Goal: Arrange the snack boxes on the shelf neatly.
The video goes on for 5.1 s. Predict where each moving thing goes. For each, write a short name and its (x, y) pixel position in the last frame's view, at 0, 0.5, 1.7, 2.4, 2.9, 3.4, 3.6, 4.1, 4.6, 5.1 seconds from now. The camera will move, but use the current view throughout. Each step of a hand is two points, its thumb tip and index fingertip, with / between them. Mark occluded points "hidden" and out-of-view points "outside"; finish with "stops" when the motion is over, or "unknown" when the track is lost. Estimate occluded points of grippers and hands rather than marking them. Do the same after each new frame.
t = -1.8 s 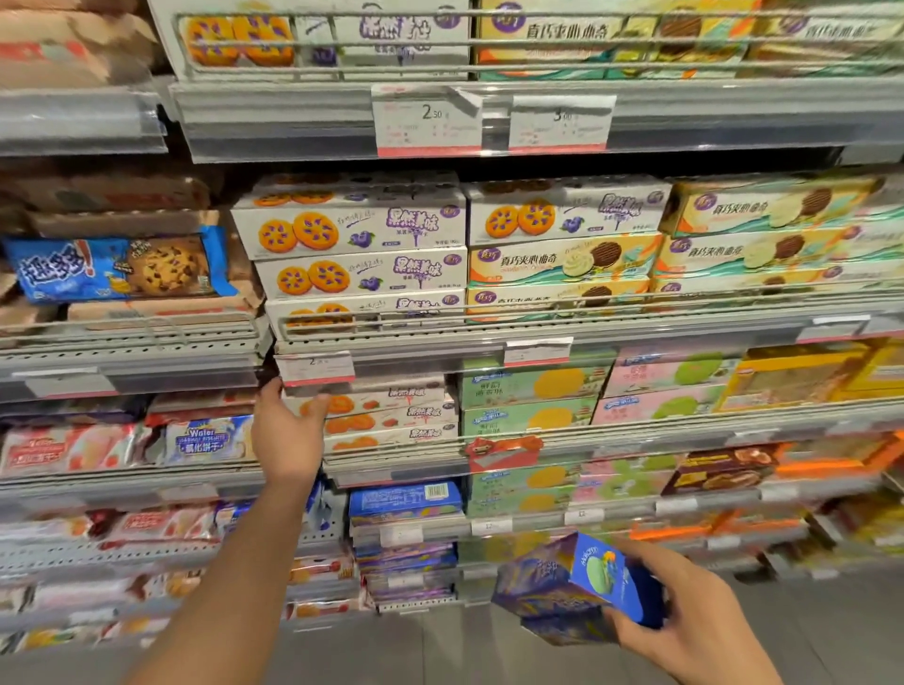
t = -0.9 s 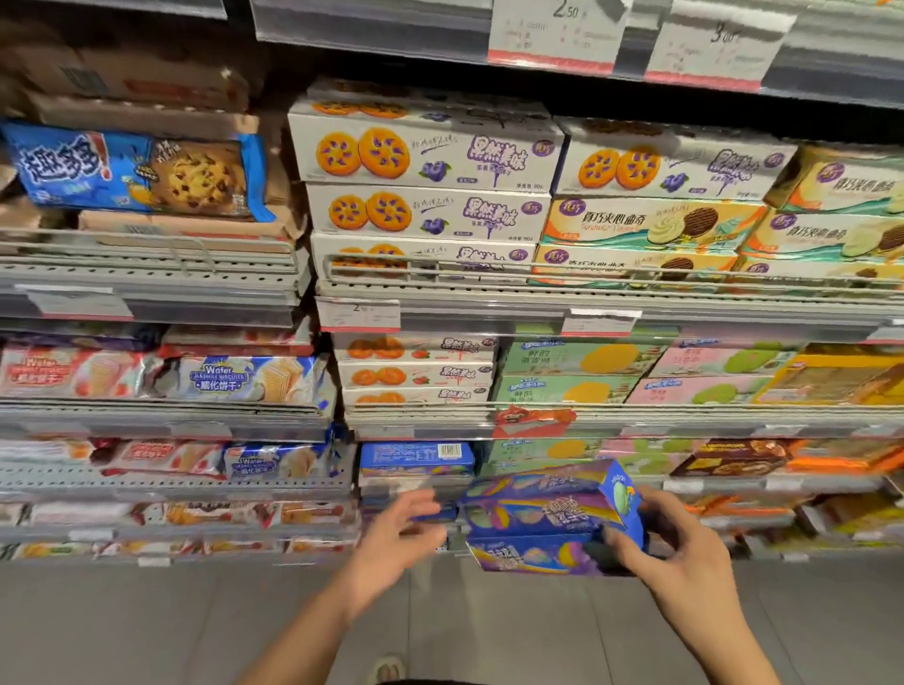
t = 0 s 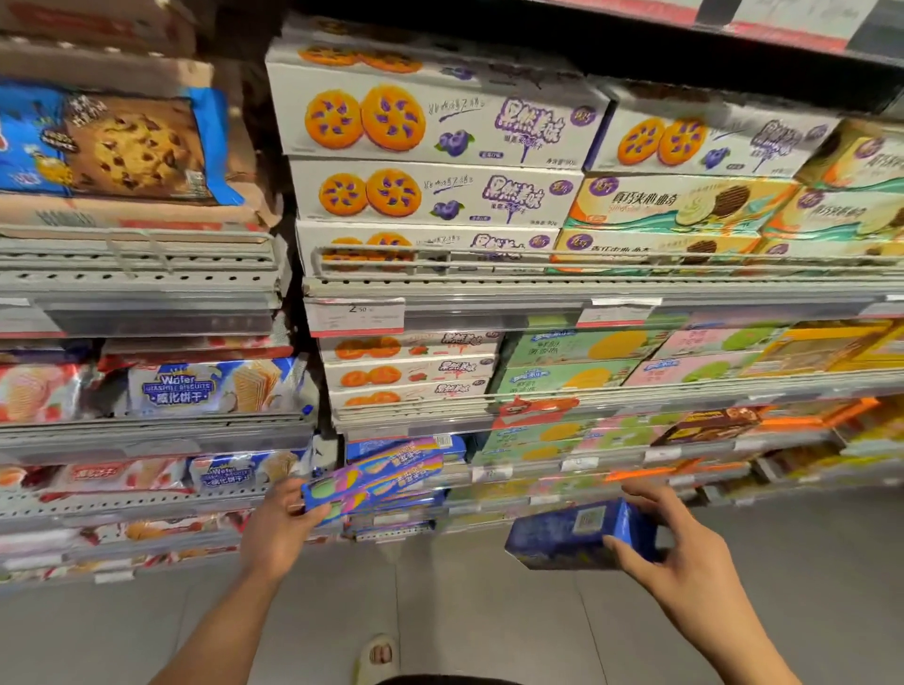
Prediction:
blue and purple snack box: (374, 477) (401, 455) (421, 454) stops
blue and purple snack box: (585, 534) (596, 555) (445, 501) (350, 461) (400, 448) (405, 452) (407, 457) (403, 455) (402, 451) (436, 443)
left hand: (333, 510)/(311, 488) (358, 462)/(343, 463) (400, 532)/(387, 493) (317, 486)/(294, 461) (357, 446)/(327, 450) (374, 445)/(345, 434) (364, 460)/(340, 460) (361, 455)/(340, 440) (359, 465)/(336, 444) (404, 515)/(409, 491)
right hand: (607, 548)/(622, 493) (626, 579)/(645, 536) (549, 494)/(559, 447) (555, 441)/(573, 385) (553, 451)/(571, 389) (548, 444)/(570, 386) (546, 441)/(569, 386) (548, 440)/(567, 384) (547, 443)/(566, 384) (555, 449)/(575, 386)

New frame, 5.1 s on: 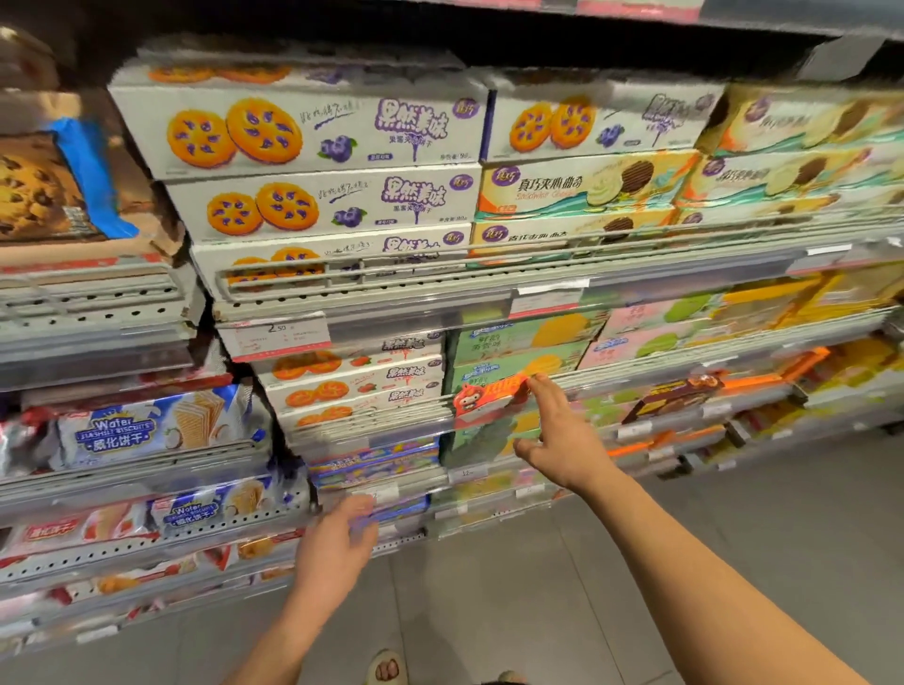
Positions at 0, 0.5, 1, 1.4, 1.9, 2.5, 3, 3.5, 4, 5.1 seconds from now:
white blueberry cookie box: (600, 117) (600, 117) (600, 117) (600, 117) (593, 125) (666, 119) outside outside outside hidden
left hand: (373, 529)/(375, 505) (402, 394)/(395, 338) (410, 390)/(388, 312) (413, 387)/(395, 310) (408, 394)/(397, 321) (436, 343)/(414, 285) unknown
right hand: (514, 443)/(528, 378) (523, 443)/(531, 377) (541, 419)/(531, 377) (650, 170)/(658, 100) (587, 186)/(623, 100) (693, 163)/(715, 70) (857, 3)/outside outside outside unknown

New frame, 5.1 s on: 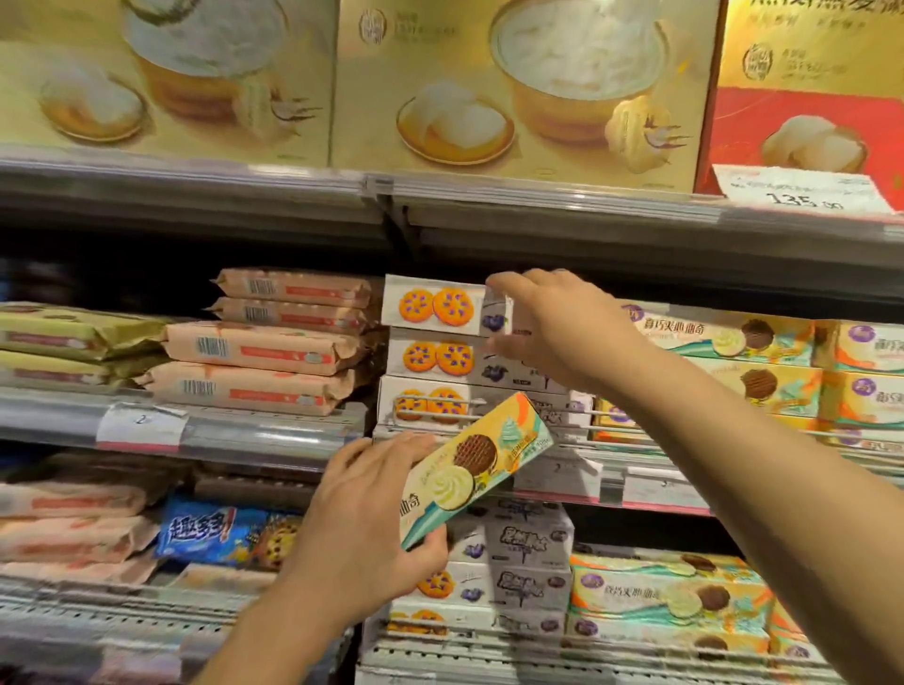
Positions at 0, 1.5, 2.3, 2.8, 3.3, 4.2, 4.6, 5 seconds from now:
white blueberry cookie box: (487, 308) (505, 314) (494, 313) stops
yellow sandwich cookie box: (452, 477) (600, 478) (599, 475) (601, 475) (601, 498) (653, 576) (657, 571) (658, 559)
left hand: (439, 533)/(438, 447) (418, 330)/(394, 277) (436, 318)/(426, 316) (444, 321)/(432, 318) (454, 340)/(406, 303) (491, 573)/(473, 521) (488, 580)/(475, 521) (500, 580)/(479, 521)
right hand: (488, 337)/(489, 281) (674, 518)/(673, 444) (675, 513)/(670, 445) (676, 517)/(671, 446) (692, 539)/(680, 467) (730, 619)/(711, 539) (733, 623)/(712, 531) (724, 621)/(710, 535)

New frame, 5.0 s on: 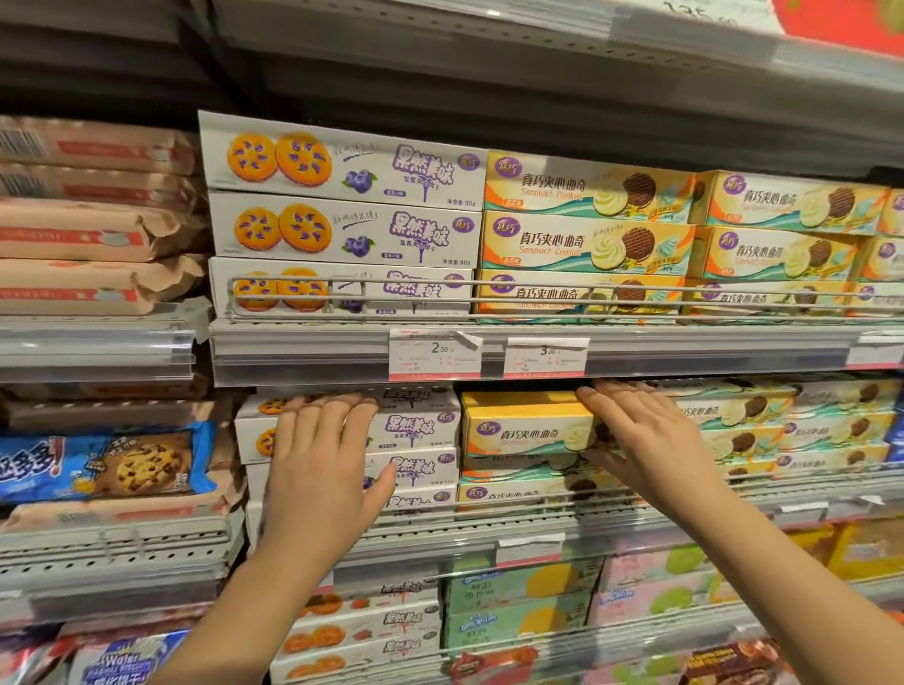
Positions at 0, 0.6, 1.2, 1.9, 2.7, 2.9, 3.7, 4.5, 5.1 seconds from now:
left hand: (389, 464)/(364, 412) (385, 469)/(363, 412) (382, 473)/(370, 423) (196, 596)/(195, 517) outside outside outside outside outside
right hand: (594, 466)/(588, 396) (562, 430)/(568, 374) (500, 598)/(495, 512) (463, 581)/(487, 515) (281, 625)/(303, 587) outside (229, 587)/(241, 561) (350, 558)/(332, 539) (325, 583)/(329, 570)

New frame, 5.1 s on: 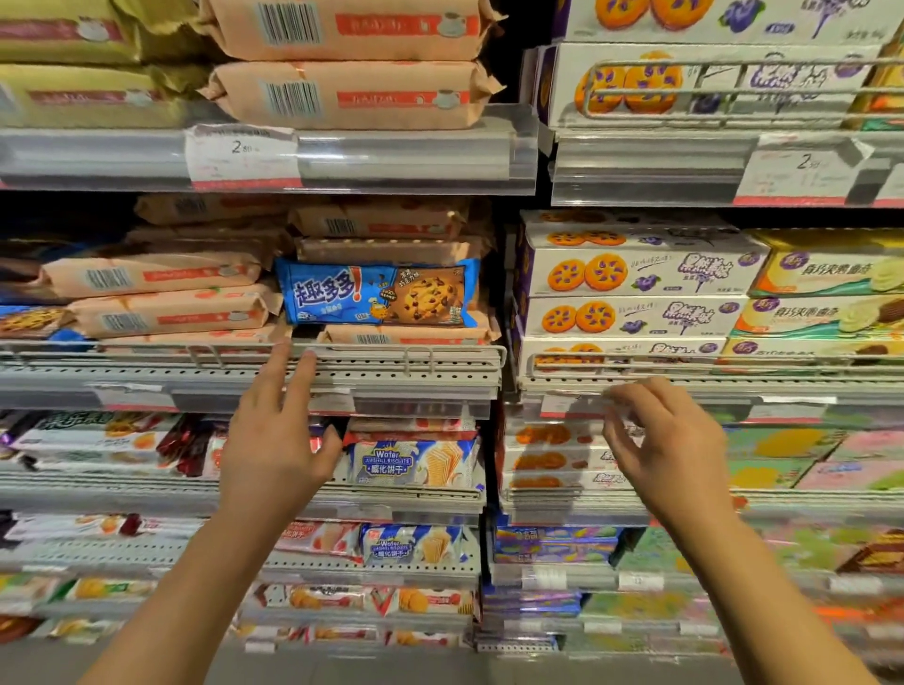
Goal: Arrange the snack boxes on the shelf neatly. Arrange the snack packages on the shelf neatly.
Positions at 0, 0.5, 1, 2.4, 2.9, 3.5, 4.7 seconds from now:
red wafer biscuit pack: (412, 428) (412, 428) (409, 431) (412, 493) (349, 503) (260, 431) (260, 426)
blue wafer biscuit pack: hidden hidden (191, 419) (248, 431) (156, 490) (9, 521) (326, 495)
left hand: (335, 430)/(309, 358) (298, 419)/(302, 357) (300, 425)/(303, 358) (262, 434)/(261, 440) (167, 504)/(170, 534) (26, 541)/(29, 572) (279, 506)/(259, 558)
right hand: (609, 411)/(606, 401) (422, 436)/(398, 470) (412, 446)/(405, 442) (424, 493)/(413, 543) (367, 515)/(341, 547) (275, 433)/(258, 435) (383, 522)/(389, 527)

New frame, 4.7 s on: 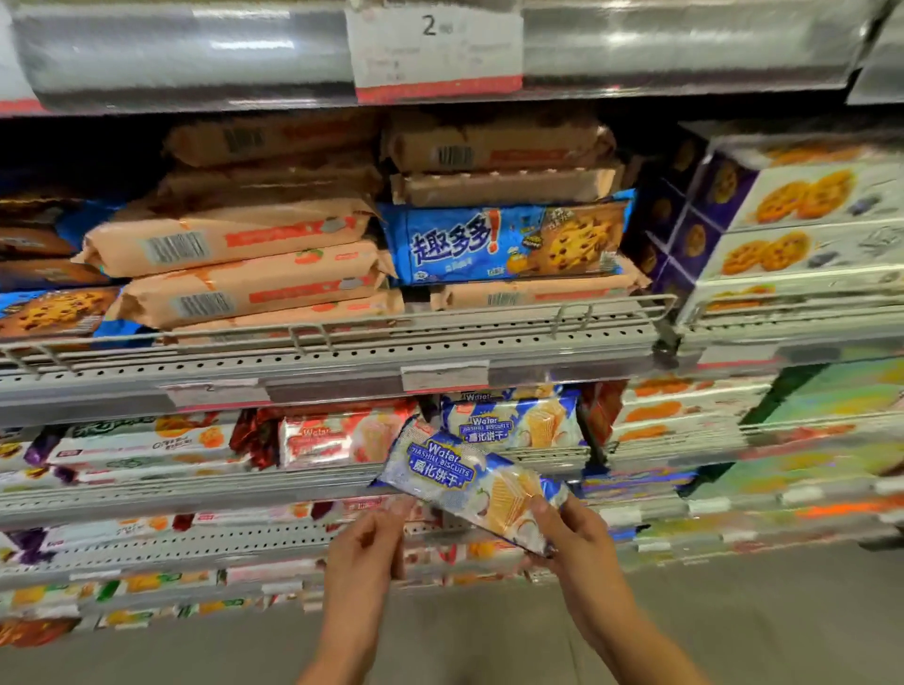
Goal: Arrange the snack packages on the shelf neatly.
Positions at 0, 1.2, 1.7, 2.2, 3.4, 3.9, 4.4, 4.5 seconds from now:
blue wafer biscuit pack: (470, 483) (500, 413) (506, 414) (482, 392) stops
blue chocolate chip cookie pack: (506, 240) (506, 240) (506, 240) (506, 240) (509, 245) (526, 246) (491, 238) (481, 242)
left hand: (411, 500)/(395, 556) (458, 427)/(444, 422) (436, 464)/(436, 436) (343, 461)/(312, 396) (306, 449)/(299, 377) (306, 460)/(297, 381) (223, 284)/(203, 231) (215, 283)/(202, 239)
right hand: (525, 501)/(521, 502) (536, 400)/(551, 413) (547, 446)/(546, 413) (560, 434)/(556, 411) (490, 280)/(508, 234) (526, 288)/(535, 234) (495, 301)/(508, 201) (484, 310)/(496, 208)

